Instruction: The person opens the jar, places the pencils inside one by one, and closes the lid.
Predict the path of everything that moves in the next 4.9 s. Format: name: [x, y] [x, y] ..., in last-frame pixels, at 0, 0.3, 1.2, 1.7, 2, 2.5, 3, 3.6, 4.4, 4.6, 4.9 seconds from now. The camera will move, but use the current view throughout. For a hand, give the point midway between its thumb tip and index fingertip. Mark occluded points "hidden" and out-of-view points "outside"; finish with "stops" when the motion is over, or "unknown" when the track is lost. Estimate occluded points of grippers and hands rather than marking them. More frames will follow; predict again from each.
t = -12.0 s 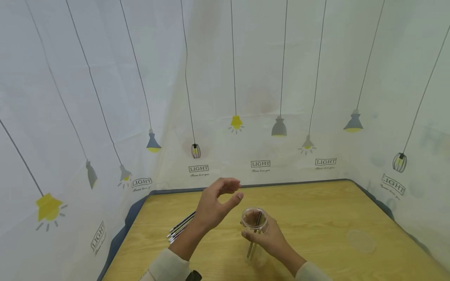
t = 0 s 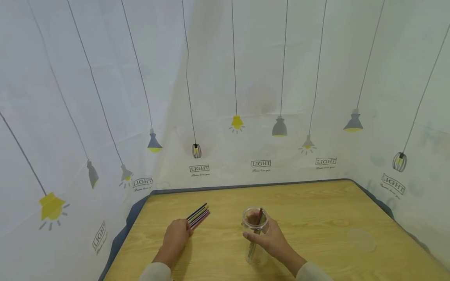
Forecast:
red pencil: [193, 228] [194, 227] [203, 213] [199, 210] [201, 209] [193, 210] [200, 201] [217, 188] [240, 187] [244, 190] [247, 195]
left hand: [192, 227] [193, 225] [204, 214] [201, 213] [203, 210] [198, 209] [205, 201] [220, 187] [240, 185] [244, 186] [246, 189]

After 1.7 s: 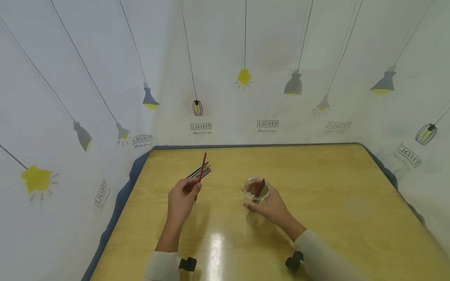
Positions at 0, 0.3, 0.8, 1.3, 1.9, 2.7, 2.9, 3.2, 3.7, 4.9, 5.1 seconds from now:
red pencil: [200, 177] [202, 176] [194, 177] [201, 169] [219, 159] [243, 160] [247, 163] [250, 167] [251, 170] [256, 201] [256, 201]
left hand: [202, 180] [204, 178] [198, 178] [205, 171] [221, 160] [243, 160] [247, 162] [249, 164] [251, 167] [245, 164] [241, 165]

